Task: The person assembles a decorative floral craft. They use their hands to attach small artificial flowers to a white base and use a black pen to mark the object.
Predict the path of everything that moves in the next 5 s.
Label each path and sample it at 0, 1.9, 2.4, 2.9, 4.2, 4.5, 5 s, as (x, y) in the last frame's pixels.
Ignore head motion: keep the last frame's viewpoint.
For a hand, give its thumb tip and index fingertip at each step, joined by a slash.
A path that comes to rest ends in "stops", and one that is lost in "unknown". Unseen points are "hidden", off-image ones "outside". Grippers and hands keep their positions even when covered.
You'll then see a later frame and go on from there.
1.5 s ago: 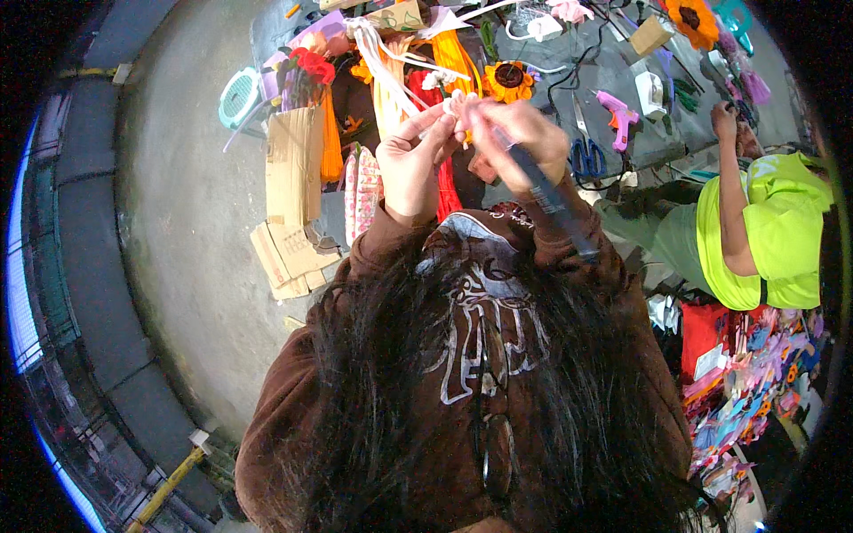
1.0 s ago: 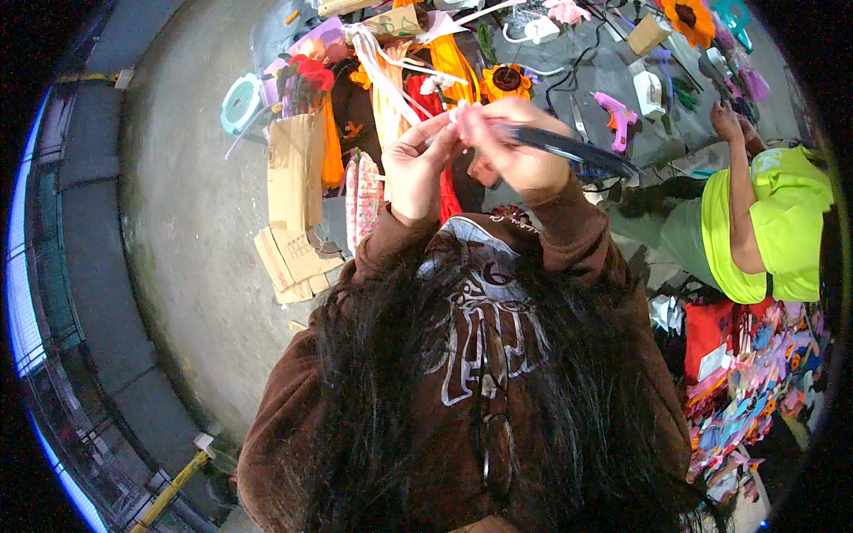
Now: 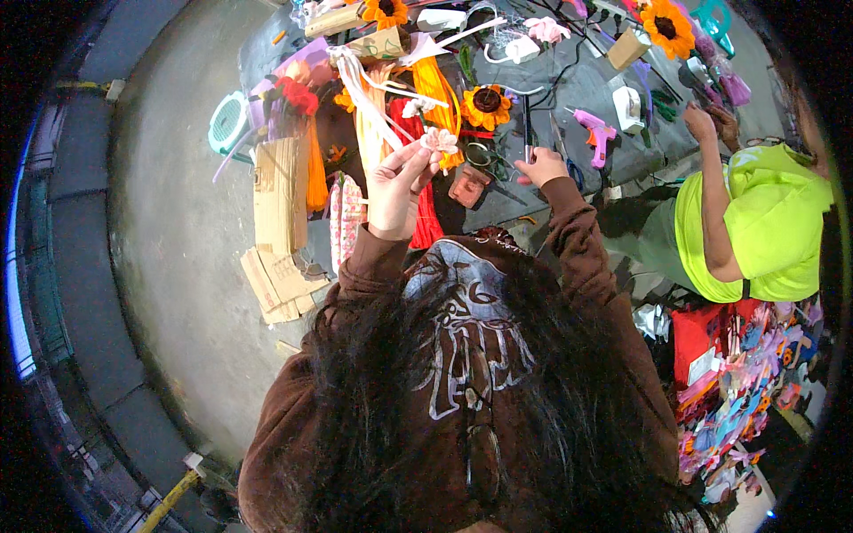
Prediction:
small pale pink pipe-cleaner flower: (439, 141) (397, 155) (371, 151) (380, 136) (375, 151) (399, 158) (398, 167)
black-handled makeup brush with pink bristles: (528, 133) (541, 122) stops
left hand: (424, 152)/(429, 139) (381, 167)/(383, 156) (358, 164)/(362, 149) (361, 147)/(367, 134) (354, 162)/(372, 149) (369, 170)/(386, 152) (384, 173)/(396, 166)

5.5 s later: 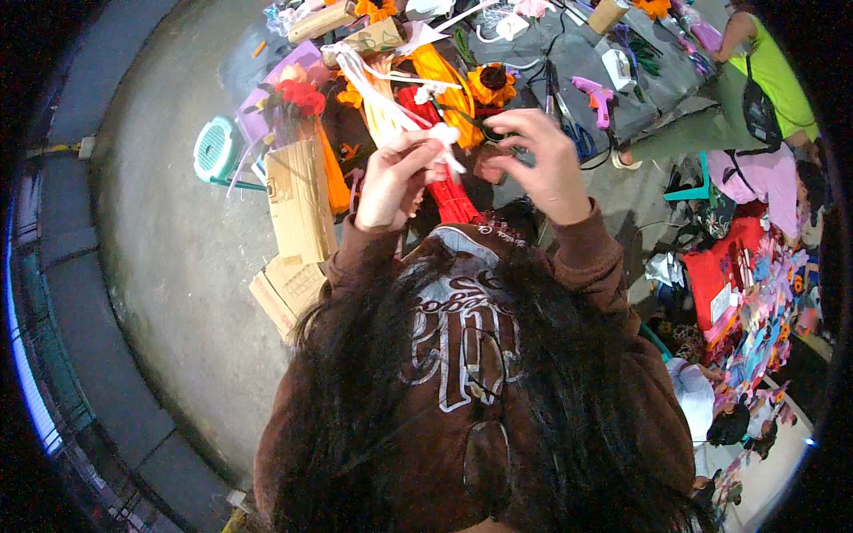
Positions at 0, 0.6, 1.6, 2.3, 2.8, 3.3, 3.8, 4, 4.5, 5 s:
small pale pink pipe-cleaner flower: (443, 137) (426, 142) (447, 137) (456, 131) stops
thin floral wire: hidden (523, 167) (508, 127) hidden hidden hidden hidden hidden hidden hidden
left hand: (431, 145)/(436, 134) (415, 150)/(419, 148) (448, 151)/(452, 138) (462, 156)/(456, 142) (456, 146)/(453, 137) (459, 148)/(455, 139) (445, 136)/(449, 132) (444, 135)/(448, 131) (447, 137)/(451, 132) (449, 143)/(439, 118)
right hand: (499, 155)/(502, 129) (545, 163)/(542, 155) (516, 129)/(506, 128) (484, 134)/(476, 131) (476, 154)/(479, 145) (481, 151)/(485, 150) (468, 156)/(473, 143) (469, 151)/(472, 143) (472, 151)/(474, 143) (470, 153)/(465, 146)

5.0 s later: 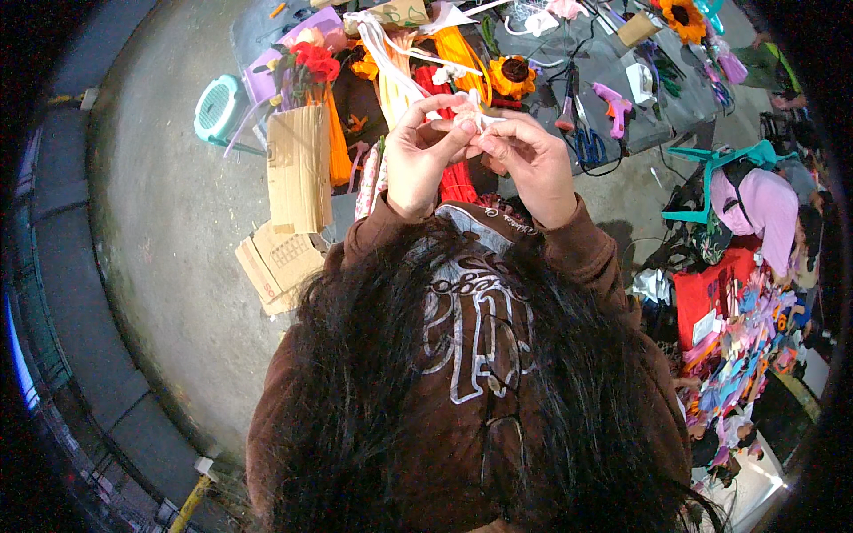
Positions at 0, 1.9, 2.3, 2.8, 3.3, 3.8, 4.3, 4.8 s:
small pale pink pipe-cleaner flower: (471, 115) (474, 129) (478, 126) (481, 127) (493, 130) (487, 130) (491, 138) (491, 139)
left hand: (467, 126)/(460, 100) (465, 130)/(483, 116) (469, 127)/(485, 112) (478, 128)/(489, 111) (491, 145)/(495, 128) (479, 131)/(479, 123) (482, 142)/(483, 125) (482, 140)/(481, 126)
right hand: (487, 140)/(483, 132) (503, 145)/(500, 132) (504, 143)/(502, 127) (505, 151)/(502, 130) (507, 150)/(511, 140) (505, 147)/(511, 132) (513, 144)/(515, 131) (512, 145)/(522, 131)

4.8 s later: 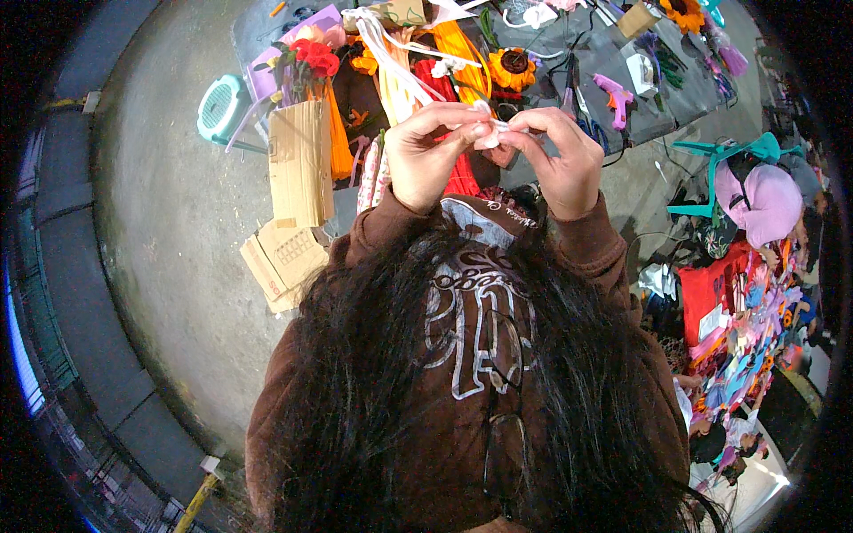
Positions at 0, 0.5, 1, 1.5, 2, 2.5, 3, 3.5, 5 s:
small pale pink pipe-cleaner flower: (488, 128) (492, 132) (496, 140) (501, 142) (507, 141) (513, 145) (507, 143) (512, 140) (497, 126)
left hand: (479, 129)/(478, 115) (481, 134)/(482, 124) (497, 148)/(494, 115) (483, 134)/(493, 123) (495, 139)/(499, 123) (505, 149)/(505, 128) (498, 138)/(499, 128) (497, 135)/(500, 126) (479, 126)/(488, 110)
right hand: (509, 132)/(519, 119) (514, 137)/(516, 122) (518, 140)/(514, 129) (518, 137)/(515, 118) (524, 141)/(523, 119) (527, 146)/(531, 124) (531, 141)/(537, 125) (535, 138)/(531, 120) (523, 132)/(525, 109)

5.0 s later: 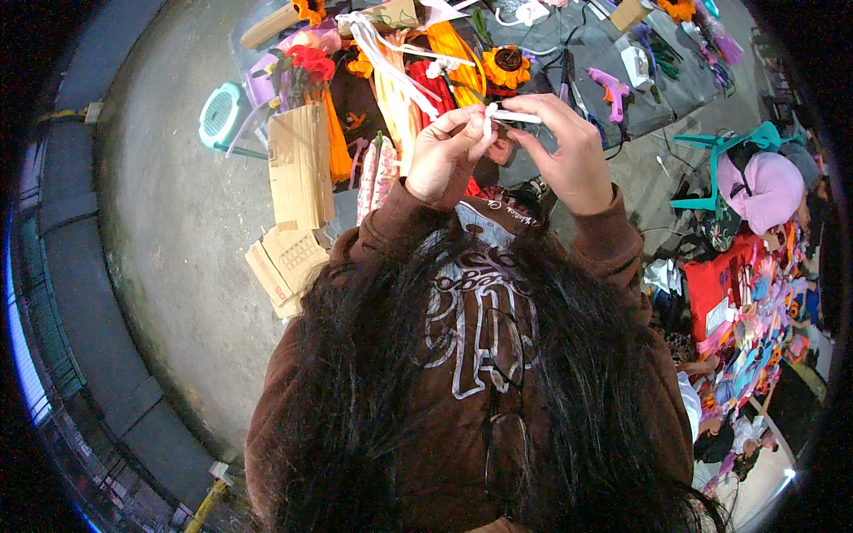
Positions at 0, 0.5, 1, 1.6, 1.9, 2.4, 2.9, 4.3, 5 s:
small pale pink pipe-cleaner flower: (490, 121) (486, 111) (480, 105) (485, 104) (483, 102) (482, 98) (486, 96) (487, 80) (475, 58)
left hand: (473, 122)/(482, 106) (469, 118)/(481, 100) (462, 111)/(473, 95) (465, 114)/(477, 95) (466, 112)/(475, 95) (461, 111)/(469, 93) (469, 106)/(477, 91) (472, 93)/(469, 76) (464, 69)/(461, 53)
right hand: (516, 126)/(517, 103) (518, 121)/(520, 112) (511, 142)/(497, 110) (518, 144)/(504, 126) (516, 141)/(505, 122) (514, 140)/(505, 120) (515, 137)/(503, 118) (506, 86)/(495, 69) (485, 56)/(486, 49)

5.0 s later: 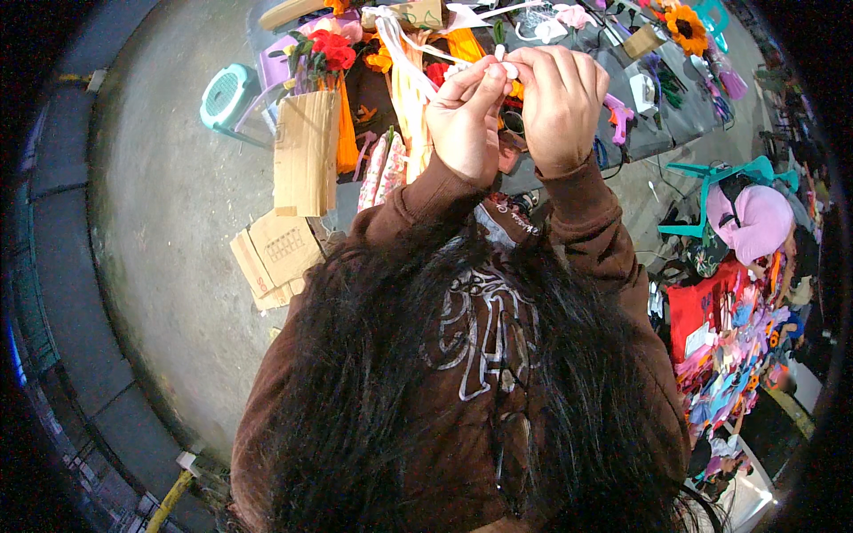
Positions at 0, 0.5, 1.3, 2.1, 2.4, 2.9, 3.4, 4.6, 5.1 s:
small pale pink pipe-cleaner flower: (505, 65) (509, 75) (517, 78) (528, 88) (531, 93) (534, 117) (538, 122) stops
left hand: (493, 74)/(491, 59) (492, 82)/(494, 66) (494, 84)/(504, 64) (508, 93)/(513, 74) (512, 98)/(515, 71) (525, 115)/(537, 94) (526, 118)/(532, 101) (521, 126)/(532, 114) (518, 126)/(531, 105)
right hand: (515, 65)/(518, 58) (522, 69)/(513, 66) (552, 103)/(538, 77) (550, 117)/(541, 79) (544, 120)/(543, 88) (552, 134)/(554, 112) (559, 112)/(564, 107) (554, 124)/(552, 105) (563, 141)/(560, 118)

